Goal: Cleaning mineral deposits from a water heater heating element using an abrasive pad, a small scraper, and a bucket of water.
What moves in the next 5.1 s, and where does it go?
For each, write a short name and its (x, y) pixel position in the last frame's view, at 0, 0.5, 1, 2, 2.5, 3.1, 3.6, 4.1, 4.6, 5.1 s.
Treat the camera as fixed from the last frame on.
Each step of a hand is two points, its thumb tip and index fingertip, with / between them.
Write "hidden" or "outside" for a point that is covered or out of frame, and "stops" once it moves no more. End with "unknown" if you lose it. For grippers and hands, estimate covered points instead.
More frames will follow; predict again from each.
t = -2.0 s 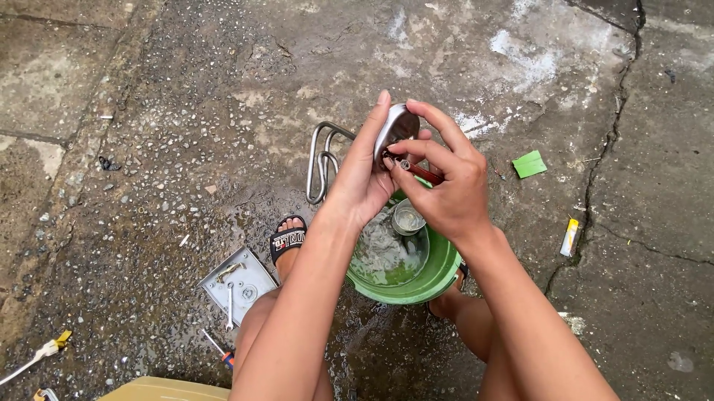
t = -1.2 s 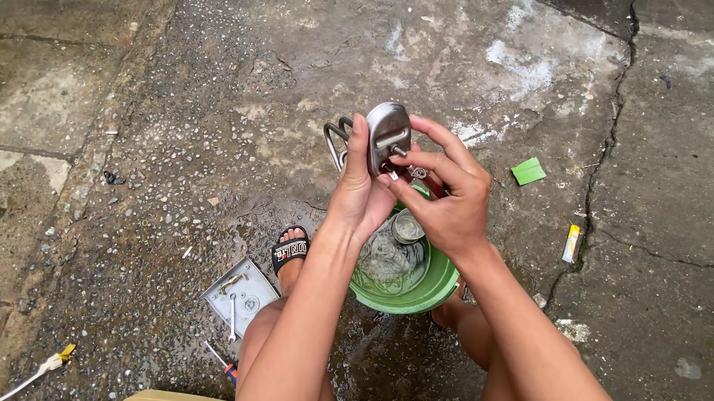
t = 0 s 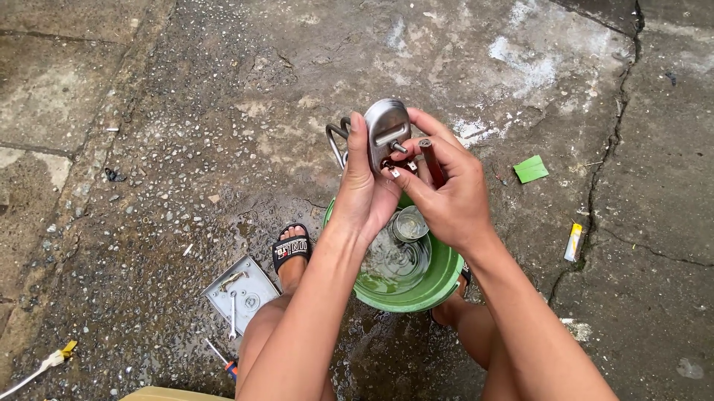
metal heating element with oval flange: (385, 131) (387, 132) (393, 131) (394, 156) (395, 163) (387, 159) (396, 161) (398, 165) (398, 164) (393, 148)
small red scraper: (432, 163) (437, 158) (431, 163) (429, 177) (429, 188) (458, 166) stops
left hand: (356, 121)/(398, 123) (359, 123)/(398, 126) (366, 117)/(412, 132) (394, 183)/(379, 157) (401, 186)/(380, 167) (398, 175)/(375, 163) (405, 182)/(396, 133) (408, 188)/(406, 142) (409, 179)/(403, 139) (409, 164)/(393, 122)
right hand: (390, 178)/(395, 163) (391, 179)/(396, 165) (388, 177)/(402, 137) (409, 191)/(409, 182) (416, 190)/(417, 193) (420, 185)/(421, 148) (429, 183)/(421, 144) (432, 186)/(424, 150) (430, 185)/(428, 147) (430, 163)/(425, 156)

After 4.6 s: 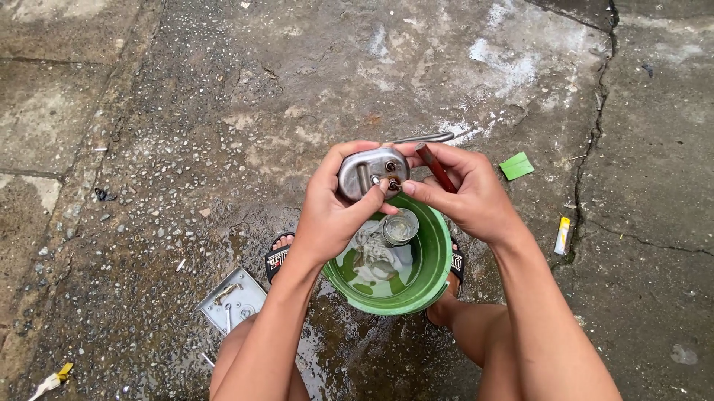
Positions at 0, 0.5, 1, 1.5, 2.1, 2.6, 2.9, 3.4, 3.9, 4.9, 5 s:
metal heating element with oval flange: (375, 170) (368, 155) (364, 151) (360, 152) (362, 152) (361, 155) (362, 159) (364, 161) (363, 156) stops
small red scraper: (436, 168) (430, 170) (427, 172) (424, 174) (426, 165) (421, 166) (421, 168) (427, 174) (430, 172) (420, 167) (420, 165)
left hand: (385, 184)/(377, 146) (384, 170)/(366, 130) (384, 166)/(361, 126) (379, 166)/(354, 129) (382, 166)/(360, 128) (377, 169)/(363, 130) (375, 168)/(364, 127) (371, 167)/(364, 129) (380, 172)/(362, 129) stops
right hand: (408, 189)/(403, 152) (406, 168)/(400, 161) (405, 170)/(400, 156) (401, 169)/(394, 156) (405, 164)/(396, 157) (398, 165)/(389, 165) (400, 166)/(391, 167) (402, 172)/(393, 172) (397, 170)/(399, 163) (392, 170)/(391, 168) (392, 170)/(390, 168)

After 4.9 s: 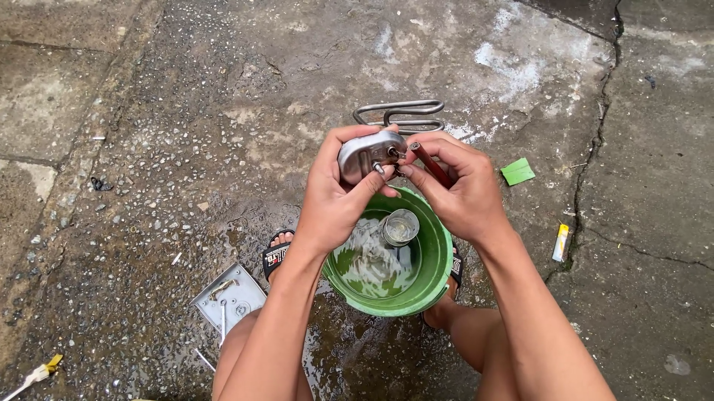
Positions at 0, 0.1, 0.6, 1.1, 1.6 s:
small red scraper: (432, 165) (431, 163) (426, 163) (432, 162) (465, 148)
left hand: (391, 167)/(377, 127) (390, 167)/(376, 127) (387, 166)/(374, 127) (390, 162)/(375, 124) (375, 159)/(358, 124)
right hand: (403, 167)/(402, 164) (403, 166)/(401, 164) (400, 164)/(400, 163) (405, 164)/(404, 161) (437, 157)/(434, 148)

